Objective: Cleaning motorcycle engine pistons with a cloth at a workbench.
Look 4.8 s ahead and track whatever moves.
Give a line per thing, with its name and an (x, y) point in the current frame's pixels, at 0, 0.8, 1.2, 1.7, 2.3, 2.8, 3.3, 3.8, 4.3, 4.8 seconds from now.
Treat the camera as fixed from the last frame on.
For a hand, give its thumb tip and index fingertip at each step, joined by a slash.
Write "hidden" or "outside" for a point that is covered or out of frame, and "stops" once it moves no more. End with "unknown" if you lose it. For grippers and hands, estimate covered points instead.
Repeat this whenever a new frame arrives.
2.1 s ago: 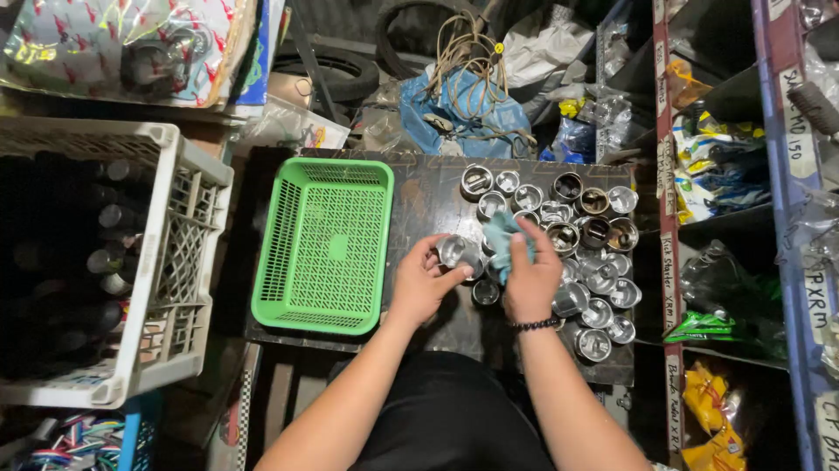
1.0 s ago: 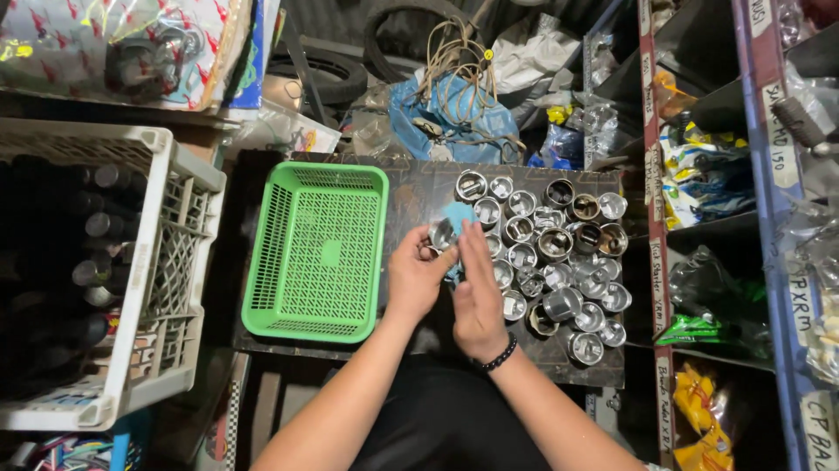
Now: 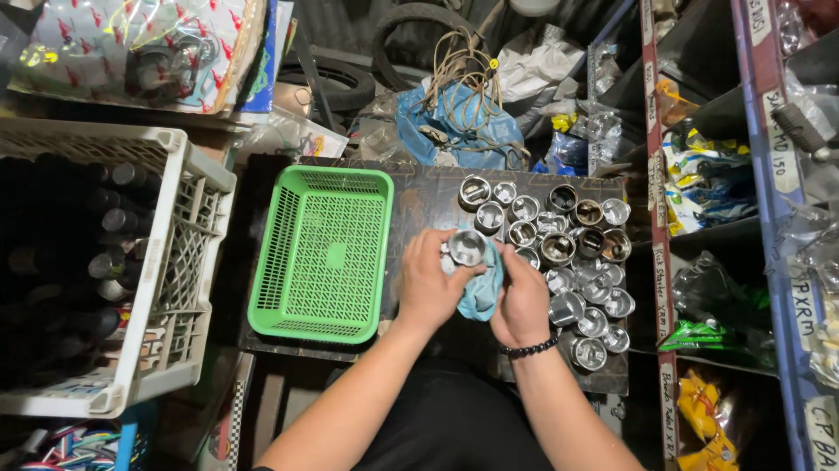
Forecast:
silver metal piston: (465, 250) (475, 256) (464, 234) (445, 246) (465, 250) (462, 258) (461, 247) (456, 244) (477, 245) (472, 252)
light blue cloth: (481, 285) (481, 297) (473, 291) (459, 257) (468, 228) (466, 237) (469, 227) (469, 228) (492, 230) (477, 242)
left hand: (487, 268)/(457, 238) (487, 275)/(467, 235) (476, 262)/(451, 219) (444, 236)/(456, 256) (482, 262)/(462, 233) (485, 273)/(463, 262) (480, 264)/(458, 229) (472, 257)/(450, 223) (487, 269)/(469, 209) (481, 270)/(472, 219)
right hand: (512, 251)/(493, 243) (520, 244)/(486, 250) (501, 247)/(485, 229) (461, 264)/(460, 238) (486, 255)/(478, 228) (480, 267)/(469, 244) (491, 247)/(477, 223) (481, 251)/(473, 228) (511, 247)/(499, 227) (501, 250)/(479, 248)

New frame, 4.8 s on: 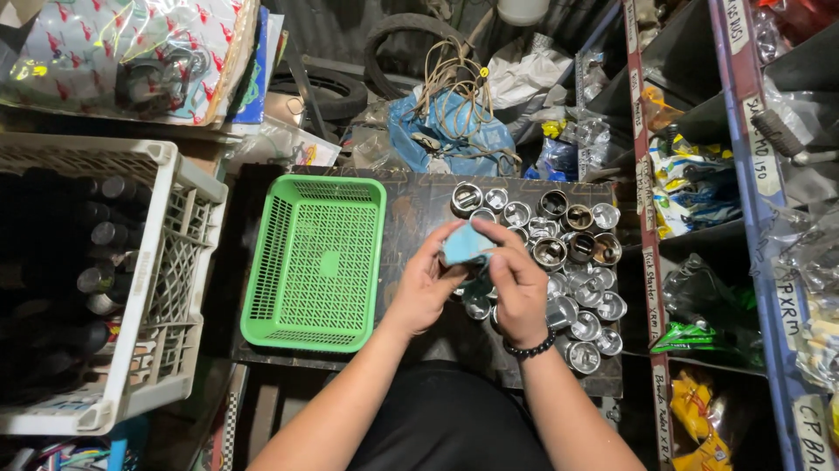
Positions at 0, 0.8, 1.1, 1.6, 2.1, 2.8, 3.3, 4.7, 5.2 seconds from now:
silver metal piston: (464, 256) (467, 260) (467, 260) (463, 261) (459, 260) (469, 255) (465, 256) (463, 239) (462, 241)
light blue cloth: (468, 246) (479, 253) (477, 249) (473, 257) (469, 255) (469, 239) (467, 252) (477, 227) (479, 229)
right hand: (491, 254)/(470, 252) (503, 247)/(480, 253) (503, 247)/(480, 253) (498, 246)/(478, 255) (495, 246)/(474, 254) (489, 251)/(470, 245) (491, 259)/(472, 262) (487, 253)/(485, 215) (484, 253)/(482, 218)

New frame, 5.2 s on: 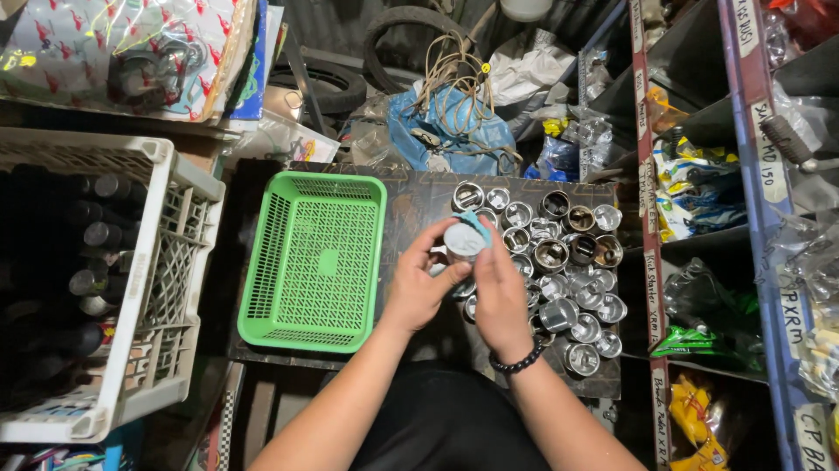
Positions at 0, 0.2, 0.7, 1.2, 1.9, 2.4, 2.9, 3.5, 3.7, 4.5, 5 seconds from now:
light blue cloth: (478, 230) (470, 233) (481, 246) (460, 242) (463, 243) (461, 241) (486, 254) (476, 241) (474, 233) (461, 257) (463, 252)
left hand: (477, 271)/(457, 221) (468, 253)/(447, 208) (447, 252)/(449, 213) (447, 254)/(446, 225) (435, 245)/(441, 221) (452, 245)/(442, 218) (437, 238)/(440, 220) (438, 244)/(446, 217) (434, 242)/(450, 218) (454, 252)/(448, 217) (453, 251)/(451, 218)
right hand: (484, 255)/(481, 218) (468, 257)/(476, 216) (505, 245)/(487, 237) (482, 251)/(459, 244) (474, 257)/(465, 232) (473, 255)/(461, 231) (506, 248)/(492, 235) (491, 255)/(475, 235) (480, 256)/(468, 234) (455, 267)/(465, 263) (463, 261)/(469, 256)

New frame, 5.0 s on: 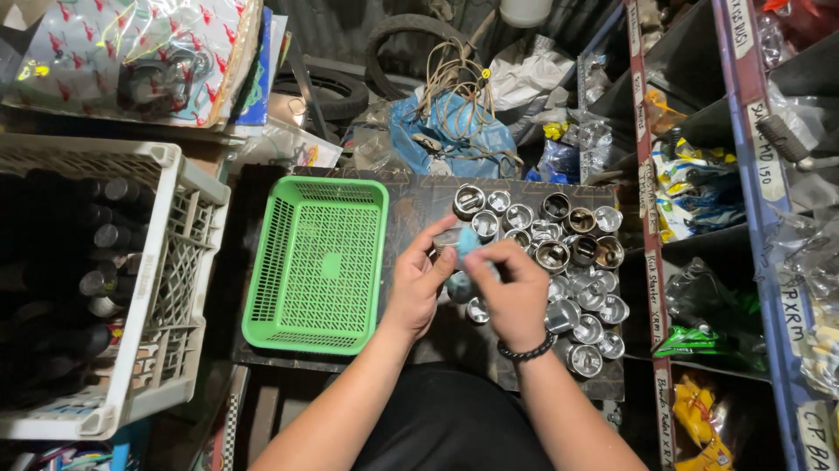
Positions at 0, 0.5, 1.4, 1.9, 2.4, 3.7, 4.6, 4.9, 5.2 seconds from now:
light blue cloth: (467, 251) (473, 271) (468, 269) (471, 268) (468, 265) (479, 274) (478, 262) (478, 272) (467, 267)
left hand: (457, 250)/(454, 217) (458, 254)/(459, 220) (456, 253)/(463, 221) (436, 236)/(460, 220) (444, 243)/(451, 224) (446, 237)/(471, 222) (455, 239)/(466, 222) (455, 243)/(465, 232) (443, 242)/(458, 233)
right hand: (467, 260)/(472, 255) (482, 252)/(484, 251) (477, 252)/(487, 241) (465, 257)/(481, 250) (457, 262)/(477, 245) (492, 250)/(488, 254) (475, 253)/(472, 225) (488, 249)/(475, 231) (457, 264)/(457, 251)

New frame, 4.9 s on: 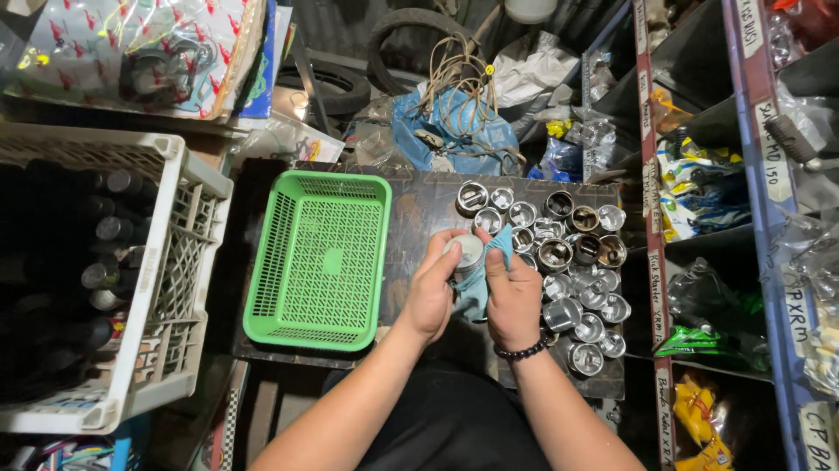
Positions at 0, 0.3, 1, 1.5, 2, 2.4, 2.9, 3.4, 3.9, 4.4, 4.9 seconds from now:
silver metal piston: (465, 254) (452, 251) (462, 263) (462, 256) (462, 252) (454, 257) (453, 266) (450, 274) (451, 273) (464, 265) (470, 262)
light blue cloth: (482, 272) (470, 267) (484, 275) (489, 262) (489, 265) (487, 266) (466, 269) (467, 304) (463, 298) (471, 301) (485, 256)
left hand: (459, 243)/(469, 231) (447, 242)/(462, 232) (380, 231)/(474, 218) (395, 227)/(468, 215) (449, 240)/(464, 230) (429, 231)/(459, 238) (425, 248)/(464, 250) (414, 244)/(453, 249) (408, 244)/(452, 254) (442, 239)/(460, 242) (493, 273)/(476, 234)
right hand: (493, 249)/(479, 230) (460, 264)/(461, 250) (486, 245)/(480, 258) (482, 245)/(475, 266) (488, 242)/(476, 235) (487, 255)/(471, 244) (453, 274)/(464, 235) (482, 260)/(470, 240) (461, 277)/(456, 239) (471, 260)/(465, 246) (486, 249)/(486, 251)

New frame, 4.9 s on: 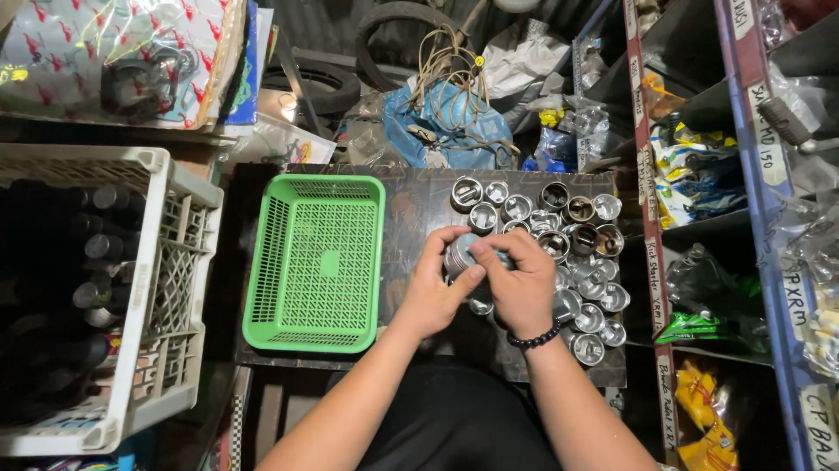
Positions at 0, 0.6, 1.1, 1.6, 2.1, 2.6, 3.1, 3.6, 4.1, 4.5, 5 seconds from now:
silver metal piston: (460, 258) (461, 256) (445, 240) (423, 231) (360, 232) (440, 238) (367, 252) (342, 261) (351, 242) (390, 233) (389, 244)
light blue cloth: (475, 251) (479, 277) (485, 235) (458, 248) (397, 241) (469, 249) (394, 252) (369, 257) (375, 254) (412, 239) (410, 248)
left hand: (483, 268)/(466, 229) (484, 271)/(461, 227) (469, 255)/(432, 212) (440, 237)/(414, 208) (379, 229)/(346, 216) (461, 245)/(430, 218) (374, 255)/(352, 233) (346, 265)/(327, 241) (341, 244)/(339, 219) (403, 230)/(386, 200) (394, 240)/(392, 222)
right hand: (475, 244)/(475, 246) (492, 247)/(485, 232) (470, 256)/(487, 213) (457, 257)/(454, 247) (400, 251)/(395, 236) (470, 250)/(469, 237) (397, 254)/(387, 241) (376, 260)/(365, 246) (379, 256)/(371, 238) (414, 245)/(408, 232) (418, 239)/(412, 228)

